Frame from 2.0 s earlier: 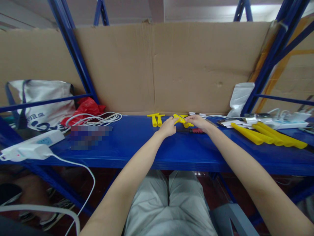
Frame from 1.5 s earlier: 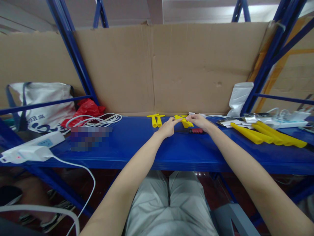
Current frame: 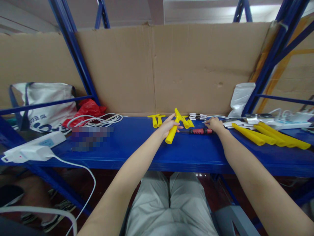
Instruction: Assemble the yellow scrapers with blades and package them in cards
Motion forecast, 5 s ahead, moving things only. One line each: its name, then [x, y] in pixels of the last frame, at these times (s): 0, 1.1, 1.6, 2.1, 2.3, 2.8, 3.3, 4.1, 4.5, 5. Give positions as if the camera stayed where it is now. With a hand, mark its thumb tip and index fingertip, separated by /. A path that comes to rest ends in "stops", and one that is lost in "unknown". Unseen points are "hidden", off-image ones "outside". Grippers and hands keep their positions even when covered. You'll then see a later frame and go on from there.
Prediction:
red and black screwdriver: [197, 132] [197, 132] [197, 132] [197, 132] [197, 132] [197, 132] [197, 132] [197, 132] [197, 131] [200, 116]
left hand: [179, 124]/[175, 112] [183, 128]/[182, 116] [183, 130]/[183, 117] [183, 130]/[183, 117] [183, 131]/[183, 117] [183, 131]/[183, 117] [183, 131]/[184, 117] [176, 126]/[172, 115] stops
right hand: [205, 124]/[204, 123] [197, 115]/[196, 116] [186, 118]/[185, 119] [185, 118]/[185, 119] [184, 119]/[186, 119] [185, 118]/[186, 115] [184, 118]/[183, 117] [199, 129]/[200, 127] [202, 133]/[202, 131] [204, 106]/[207, 110]

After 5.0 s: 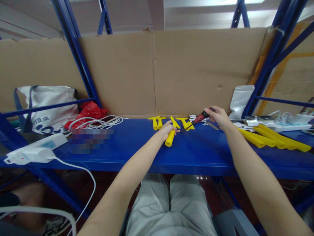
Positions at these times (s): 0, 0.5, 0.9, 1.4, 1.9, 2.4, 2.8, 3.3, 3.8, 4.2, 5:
red and black screwdriver: [200, 119] [201, 113] [199, 112] [198, 113] stops
right hand: [204, 108]/[207, 113] [211, 102]/[211, 107] [209, 103]/[210, 108] [209, 103]/[210, 108] [207, 103]/[210, 107] [207, 102]/[206, 109] [208, 103]/[211, 110] stops

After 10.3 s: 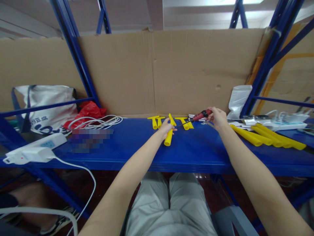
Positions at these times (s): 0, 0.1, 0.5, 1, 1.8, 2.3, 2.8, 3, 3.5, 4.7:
yellow T-shaped scraper: [170, 131] [170, 131] [171, 132] [171, 133] [172, 131] [172, 131] [175, 126] [174, 125] [170, 124] [170, 124]
red and black screwdriver: [199, 117] [198, 118] [197, 123] [197, 126] [196, 131] stops
left hand: [174, 128]/[170, 118] [175, 127]/[170, 117] [175, 127]/[171, 117] [174, 128]/[175, 120] [175, 129]/[174, 124] [174, 128]/[175, 124] [179, 135]/[177, 131] [179, 132]/[176, 129] [177, 127]/[176, 126] [176, 126]/[177, 125]
right hand: [208, 108]/[211, 110] [206, 109]/[209, 111] [204, 115]/[206, 119] unknown

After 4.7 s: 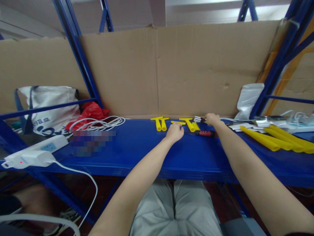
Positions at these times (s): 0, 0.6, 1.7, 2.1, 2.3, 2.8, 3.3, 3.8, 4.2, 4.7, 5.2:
yellow T-shaped scraper: [178, 124] [178, 124] [178, 124] [178, 124] [178, 124] [176, 122] [174, 121] [181, 120] [182, 117] [170, 116] [162, 117]
black and white packaging card: hidden [188, 115] [182, 114] [182, 111] [184, 111] [186, 112] [186, 111] [188, 110] [187, 108] [186, 106] [182, 111]
left hand: [181, 127]/[182, 127] [181, 121]/[180, 118] [174, 119]/[174, 119] stops

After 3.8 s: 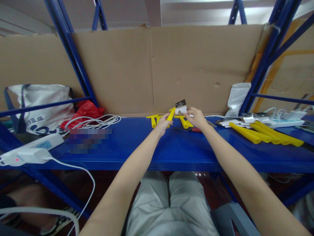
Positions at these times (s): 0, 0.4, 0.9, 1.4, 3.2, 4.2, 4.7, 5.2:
yellow T-shaped scraper: [170, 117] [170, 114] [161, 113] [155, 114] [177, 128] [183, 127] [184, 130] [183, 131]
black and white packaging card: [181, 108] [180, 106] [179, 104] [175, 109] [171, 115] [180, 108] [176, 113] [175, 116]
left hand: [172, 123]/[170, 112] [172, 117]/[173, 112] [166, 115]/[164, 112] [155, 111]/[155, 111] [168, 114]/[170, 115] [175, 118]/[175, 115] stops
right hand: [184, 113]/[182, 116] [183, 111]/[182, 116] [185, 110]/[182, 112] [183, 113]/[182, 114] [179, 117]/[178, 116] [186, 112]/[187, 111] [185, 115]/[185, 110] [183, 115]/[182, 113]

